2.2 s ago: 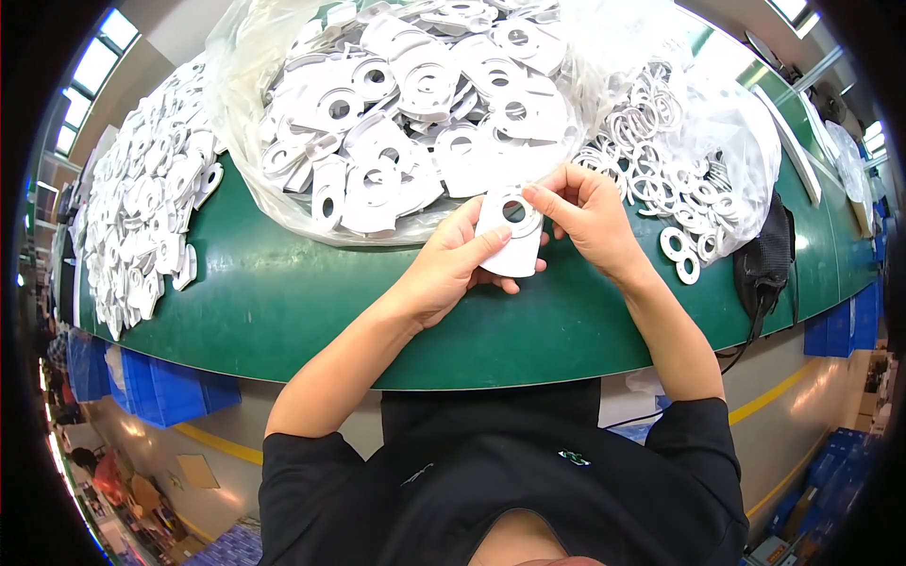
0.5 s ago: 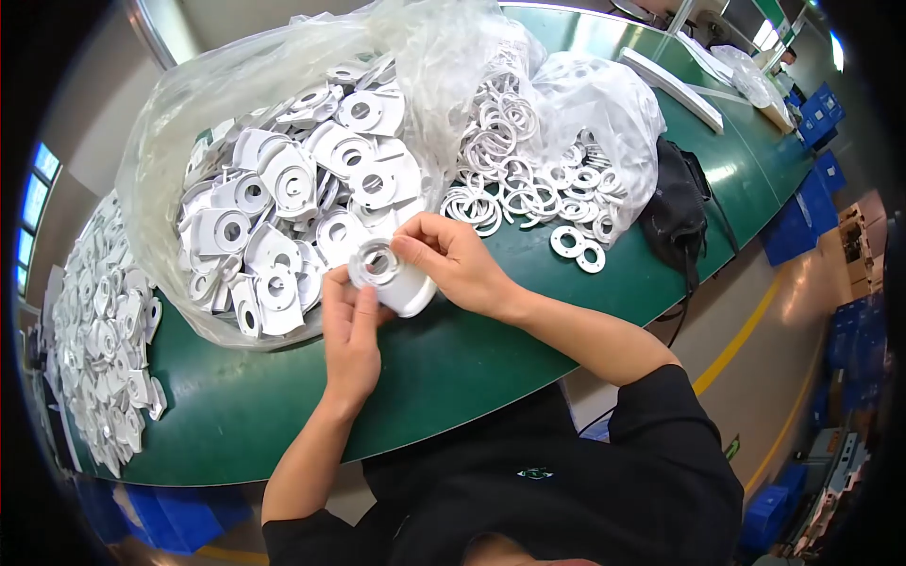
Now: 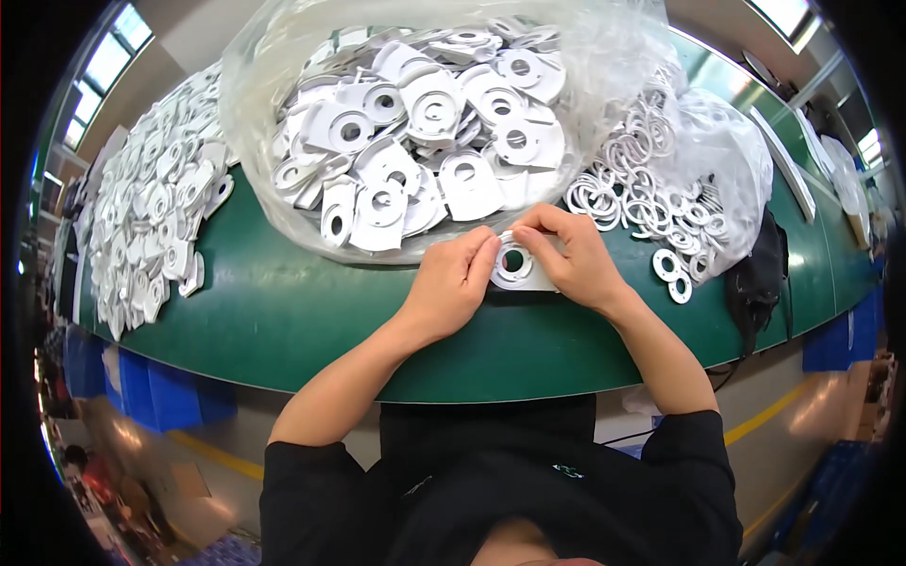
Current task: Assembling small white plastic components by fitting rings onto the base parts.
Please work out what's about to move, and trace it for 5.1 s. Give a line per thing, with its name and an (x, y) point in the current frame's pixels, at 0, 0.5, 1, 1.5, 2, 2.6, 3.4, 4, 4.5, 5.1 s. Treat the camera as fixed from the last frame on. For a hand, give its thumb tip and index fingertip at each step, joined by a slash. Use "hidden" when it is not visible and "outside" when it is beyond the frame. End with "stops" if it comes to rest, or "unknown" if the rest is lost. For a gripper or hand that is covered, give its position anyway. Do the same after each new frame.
white plastic base plate: (521, 266) (525, 236) (506, 245) (229, 78) hidden hidden hidden hidden hidden hidden
thin white plastic ring: (512, 260) (519, 220) (504, 225) hidden hidden hidden hidden hidden hidden hidden
white plastic base plate: (338, 129) (338, 129) (338, 129) (338, 129) (340, 125) (474, 224) (506, 254) (514, 247) (515, 251) (521, 270)
flat white plastic washer: hidden hidden hidden hidden (686, 198) (701, 185) hidden hidden hidden hidden
thin white plastic ring: hidden hidden hidden hidden hidden hidden hidden (564, 204) (520, 231) (528, 249)
left hand: (492, 241)/(490, 260) (527, 265)/(501, 229) (497, 271)/(489, 234) (208, 100)/(232, 92) (337, 141)/(337, 93) (442, 168)/(487, 178) (508, 231)/(525, 223) (521, 269)/(527, 219) (517, 255)/(527, 218) (517, 246)/(511, 248)
right hand: (520, 234)/(519, 234) (530, 207)/(527, 213) (525, 227)/(527, 232) (654, 169)/(662, 175) (678, 204)/(687, 190) (685, 182)/(704, 177) (608, 175)/(607, 152) (581, 187)/(575, 192) (532, 217)/(536, 224) (531, 229)/(525, 228)

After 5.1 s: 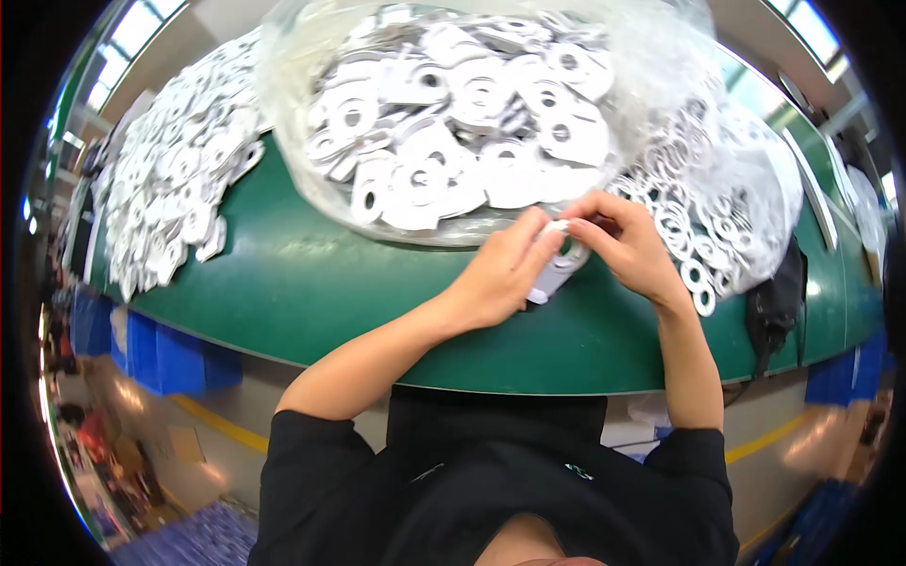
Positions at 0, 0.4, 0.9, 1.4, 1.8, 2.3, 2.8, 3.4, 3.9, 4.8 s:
white plastic base plate: (556, 265) (562, 254) (566, 255) (568, 222) (559, 215) (215, 87) hidden hidden hidden hidden
thin white plastic ring: (565, 245) (572, 230) (563, 247) (573, 204) (564, 198) hidden hidden hidden hidden hidden
white plastic base plate: (415, 194) (415, 194) (415, 194) (415, 194) (415, 194) (415, 194) (415, 194) (437, 174) (512, 181) (527, 232)
flat white plastic washer: hidden hidden hidden hidden hidden hidden hidden hidden (713, 214) (629, 212)
left hand: (555, 241)/(547, 242) (551, 222)/(543, 231) (555, 228)/(544, 241) (573, 246)/(550, 207) (556, 246)/(534, 212) (220, 87)/(234, 93) (202, 106)/(181, 103) (453, 170)/(449, 115) (503, 193)/(486, 177) (519, 207)/(553, 205)
right hand: (569, 225)/(563, 223) (580, 209)/(573, 208) (572, 226)/(567, 226) (589, 200)/(587, 204) (571, 218)/(572, 201) (567, 217)/(559, 226) (559, 231)/(554, 233) (695, 185)/(696, 186) (699, 228)/(714, 215) (623, 192)/(599, 185)

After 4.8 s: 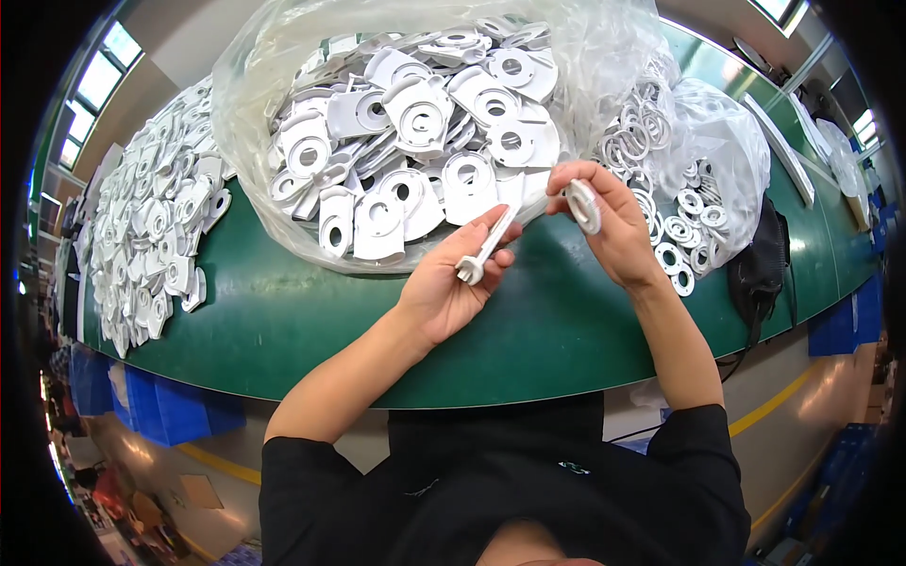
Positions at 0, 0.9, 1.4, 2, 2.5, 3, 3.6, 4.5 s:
white plastic base plate: (487, 243) (502, 249) (504, 245) (497, 240) (498, 237) (500, 234) (507, 257) (517, 236)
thin white plastic ring: hidden (596, 191) (605, 134) (563, 174) (501, 219) (503, 216) (518, 243) (507, 220)
left hand: (474, 220)/(509, 211) (509, 241)/(518, 229) (515, 261)/(516, 224) (499, 256)/(503, 218) (500, 256)/(505, 210) (500, 235)/(505, 209) (515, 254)/(520, 231) (497, 234)/(503, 224)
right hand: (575, 188)/(550, 185) (597, 182)/(603, 174) (621, 150)/(619, 139) (572, 191)/(570, 184) (541, 239)/(526, 226) (538, 255)/(516, 235) (536, 226)/(525, 209) (539, 201)/(524, 208)

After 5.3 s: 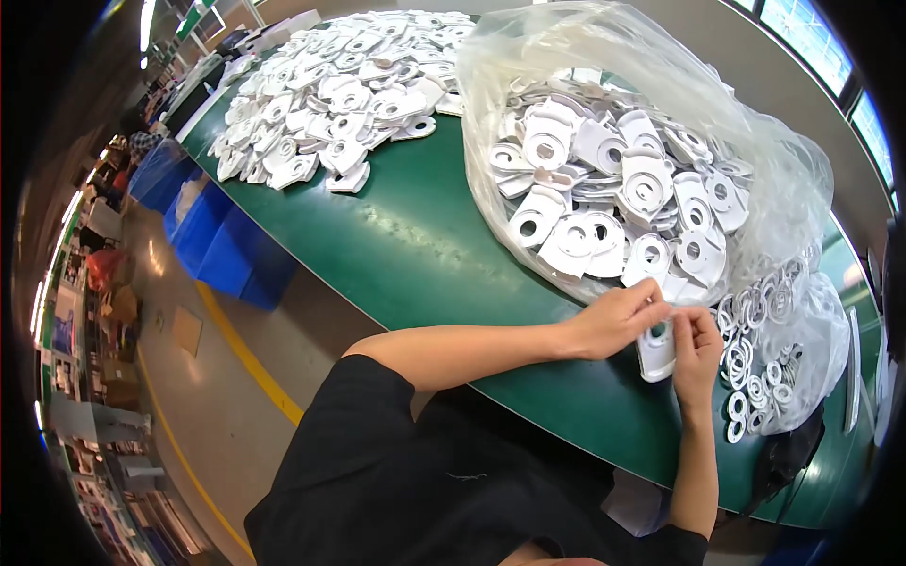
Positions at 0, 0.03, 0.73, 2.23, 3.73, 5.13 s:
white plastic base plate: (657, 344) (661, 334) (660, 317) hidden hidden hidden
thin white plastic ring: (657, 330) (668, 317) (668, 302) hidden hidden hidden
white plastic base plate: (647, 262) (647, 262) (647, 262) (645, 261) (650, 330) (658, 348)
flat white plastic washer: (738, 406) (738, 406) (738, 406) (719, 396) hidden hidden
thin white plastic ring: hidden hidden hidden hidden (727, 348) (670, 334)
left hand: (663, 324)/(650, 316) (663, 324)/(650, 310) (645, 335)/(638, 301) (645, 274)/(624, 247) (659, 338)/(666, 317) (660, 347)/(676, 318)
right hand: (674, 317)/(668, 320) (682, 313)/(675, 316) (671, 317)/(675, 307) (729, 395)/(740, 379) (735, 349)/(740, 342) (680, 327)/(674, 309)

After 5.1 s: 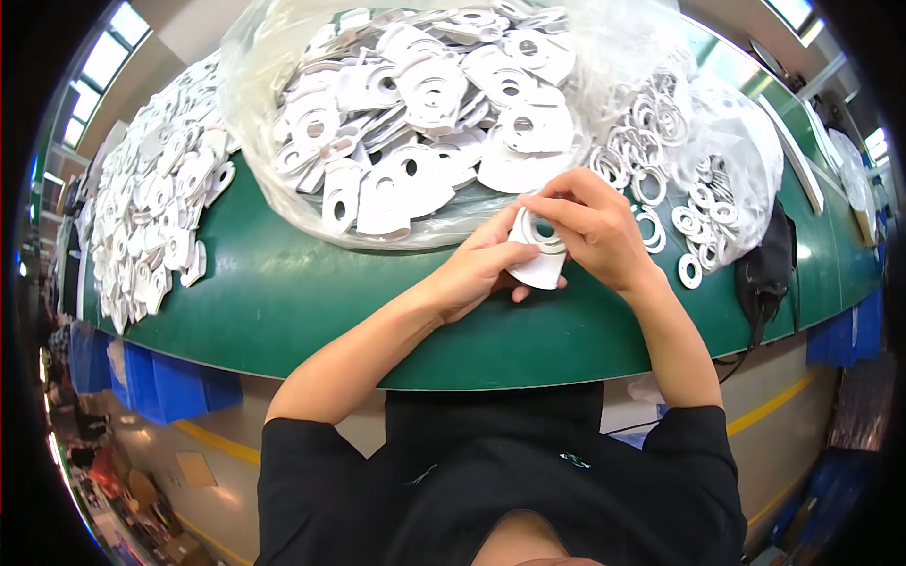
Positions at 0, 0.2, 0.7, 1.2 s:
left hand: (536, 249)/(545, 205) (535, 245)/(544, 212) (546, 233)/(534, 220) (536, 218)/(524, 224)
right hand: (551, 214)/(529, 201) (550, 213)/(529, 200) (562, 201)/(556, 205) (566, 190)/(561, 200)

